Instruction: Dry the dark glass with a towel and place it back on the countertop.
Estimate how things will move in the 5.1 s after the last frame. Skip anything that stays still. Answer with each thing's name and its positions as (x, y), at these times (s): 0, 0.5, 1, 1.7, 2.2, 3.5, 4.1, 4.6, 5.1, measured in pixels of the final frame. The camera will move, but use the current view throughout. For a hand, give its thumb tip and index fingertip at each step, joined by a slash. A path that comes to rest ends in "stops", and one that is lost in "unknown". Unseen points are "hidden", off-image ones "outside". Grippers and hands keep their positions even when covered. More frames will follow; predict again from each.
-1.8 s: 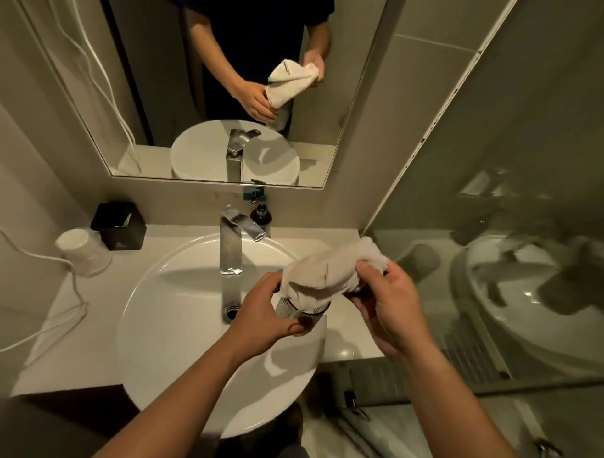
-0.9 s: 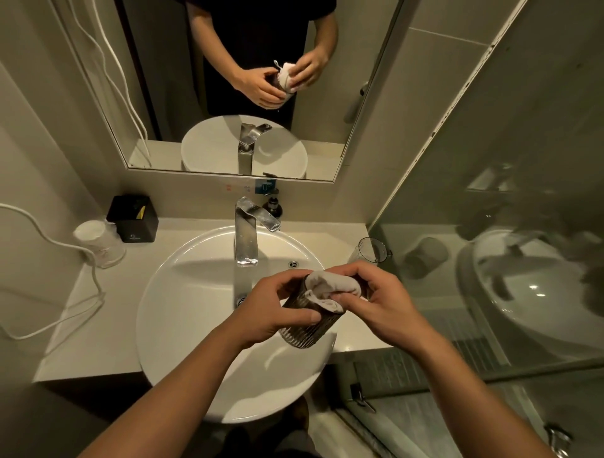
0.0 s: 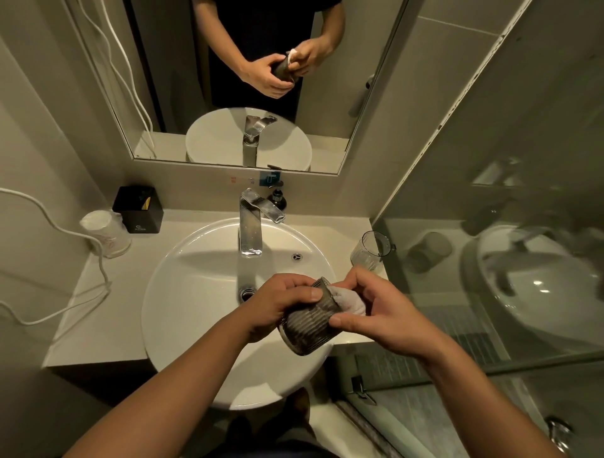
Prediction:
dark ribbed glass: (311, 319) (328, 301) (319, 307) (322, 296) (315, 302) (319, 301) (318, 303) (319, 299) (321, 289)
small white towel: (340, 302) (346, 294) (343, 295) (341, 292) (338, 296) (334, 297) (335, 298) (335, 294) (335, 287)
left hand: (321, 291)/(326, 298) (338, 322)/(336, 273) (323, 292)/(328, 282) (331, 316)/(331, 269) (327, 303)/(327, 269) (329, 321)/(332, 273) (328, 295)/(327, 264) (328, 311)/(330, 267) (333, 308)/(331, 260)
right hand: (331, 320)/(341, 300) (344, 285)/(353, 294) (344, 293)/(349, 293) (347, 291)/(342, 277) (339, 304)/(341, 279) (343, 296)/(342, 285) (341, 295)/(341, 285) (347, 292)/(345, 282) (343, 284)/(344, 275)

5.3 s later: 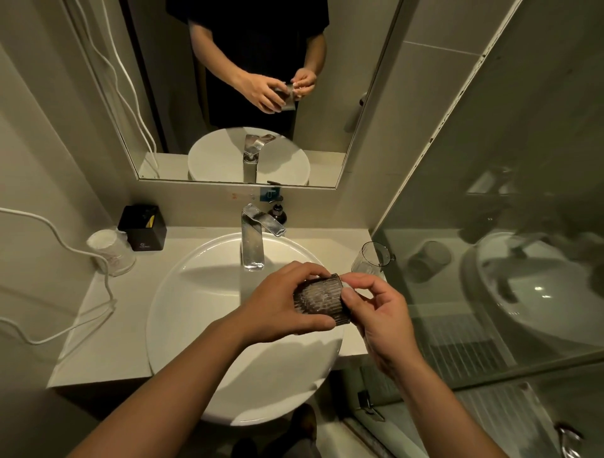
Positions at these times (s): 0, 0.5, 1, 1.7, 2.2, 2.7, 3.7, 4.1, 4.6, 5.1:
dark ribbed glass: (322, 299) (310, 313) (314, 299) (321, 294) (317, 311) (308, 271) (331, 264) (334, 268) (335, 272) (337, 272)
small white towel: (335, 296) (328, 304) (327, 293) (333, 288) (335, 294) (386, 293) (365, 256) (367, 268) (344, 320) (374, 266)
left hand: (333, 320)/(330, 274) (319, 292)/(322, 288) (323, 318)/(322, 270) (332, 322)/(331, 265) (325, 308)/(324, 280) (318, 271)/(301, 246) (339, 264)/(322, 238) (334, 257)/(331, 242) (336, 260)/(320, 240) (354, 263)/(338, 246)
right hand: (343, 290)/(343, 283) (335, 300)/(337, 292) (335, 285)/(336, 279) (340, 287)/(342, 278) (343, 285)/(343, 278) (390, 260)/(393, 252) (358, 262)/(378, 225) (377, 256)/(387, 228) (370, 261)/(378, 232) (366, 272)/(393, 237)

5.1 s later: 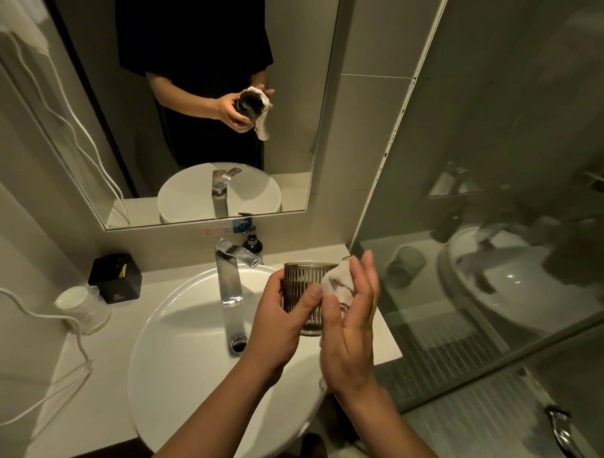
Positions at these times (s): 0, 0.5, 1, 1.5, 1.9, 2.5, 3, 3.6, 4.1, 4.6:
dark ribbed glass: (308, 297) (321, 296) (325, 301) (324, 303) (326, 305) (327, 308) (324, 305) (333, 300) (334, 290) (320, 273)
small white towel: (340, 285) (347, 302) (349, 314) (348, 314) (350, 320) (351, 323) (349, 324) (337, 359) (332, 364) (369, 319)
left hand: (321, 286)/(307, 270) (320, 280)/(308, 272) (339, 304)/(313, 276) (340, 306)/(314, 271) (333, 314)/(320, 273) (330, 321)/(320, 281) (329, 314)/(310, 279) (339, 319)/(331, 275) (346, 308)/(329, 262) (334, 287)/(308, 257)
right hand: (333, 293)/(352, 255) (354, 290)/(356, 260) (359, 298)/(361, 266) (353, 302)/(357, 268) (359, 303)/(359, 270) (362, 302)/(360, 271) (360, 302)/(361, 270) (347, 294)/(329, 297) (332, 309)/(309, 308) (363, 302)/(363, 287)

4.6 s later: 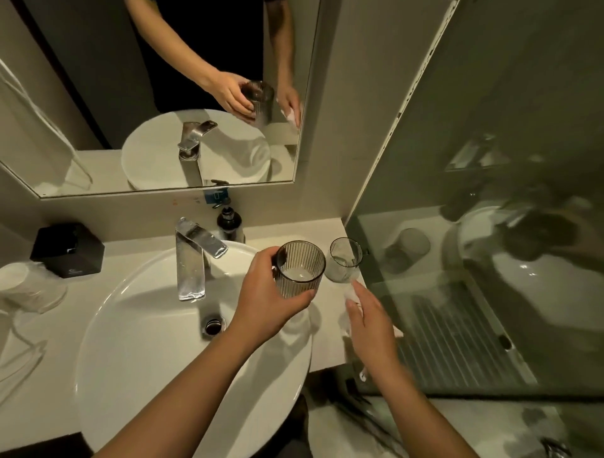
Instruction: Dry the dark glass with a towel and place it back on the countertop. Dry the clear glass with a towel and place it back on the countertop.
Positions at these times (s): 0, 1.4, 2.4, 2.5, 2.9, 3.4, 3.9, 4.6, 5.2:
dark ribbed glass: (299, 270) (292, 224) (289, 229) stops
clear glass mug with handle: (343, 260) (343, 260) (343, 260) (343, 260) (347, 255) (339, 253) (289, 278) (279, 287) (293, 295)
small white towel: (357, 312) (342, 328) (342, 328) (342, 328) (342, 328) (342, 328) (342, 328) (341, 325) (366, 228)
left hand: (314, 291)/(286, 250) (298, 237)/(289, 215) (298, 245)/(286, 216) (319, 263)/(306, 228) (346, 274)/(336, 244) (341, 278)/(328, 232) (301, 301)/(277, 258) (289, 316)/(268, 268) (303, 323)/(284, 271)
right hand: (350, 301)/(352, 282) (300, 234)/(297, 212) (321, 231)/(328, 207) (341, 243)/(348, 217) (352, 271)/(354, 245) (348, 272)/(353, 236) (337, 278)/(343, 257) (340, 305)/(342, 297) (376, 235)/(393, 205)

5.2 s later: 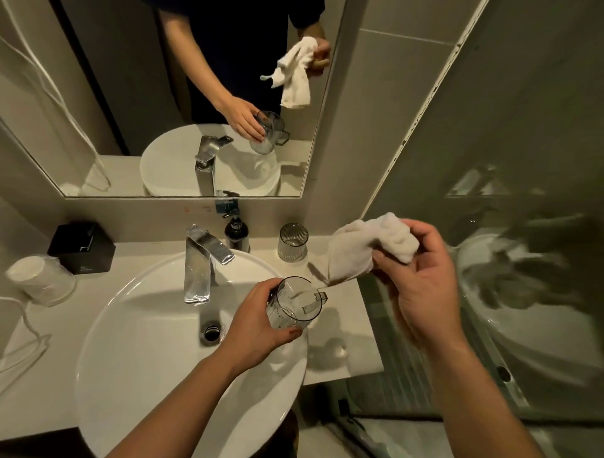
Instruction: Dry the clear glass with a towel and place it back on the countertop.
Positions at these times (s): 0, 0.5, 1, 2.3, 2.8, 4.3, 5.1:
clear glass mug with handle: (293, 305) (290, 324) (293, 334) (304, 328) (304, 338) (323, 322) (326, 320)
small white towel: (366, 246) (319, 286) (312, 314) (314, 316) (315, 322) (328, 312) (332, 309)
left hand: (301, 332)/(286, 282) (301, 341)/(289, 281) (299, 340)/(294, 296) (320, 336)/(321, 292) (315, 327)/(314, 305) (329, 351)/(331, 269) (331, 346)/(328, 291)
right hand: (374, 251)/(391, 226) (330, 299)/(334, 262) (317, 309)/(311, 298) (333, 311)/(330, 305) (335, 315)/(331, 311) (345, 307)/(343, 303) (348, 309)/(350, 301)

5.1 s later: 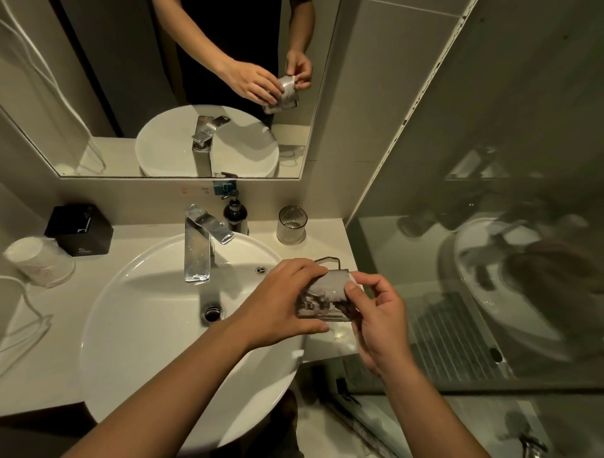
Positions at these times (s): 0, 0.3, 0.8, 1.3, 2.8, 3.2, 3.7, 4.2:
left hand: (331, 321)/(329, 269) (328, 316)/(328, 269) (327, 302)/(322, 260) (316, 322)/(322, 278) (327, 338)/(338, 267) (328, 320)/(324, 276) (322, 257)/(305, 280) (332, 325)/(329, 269)

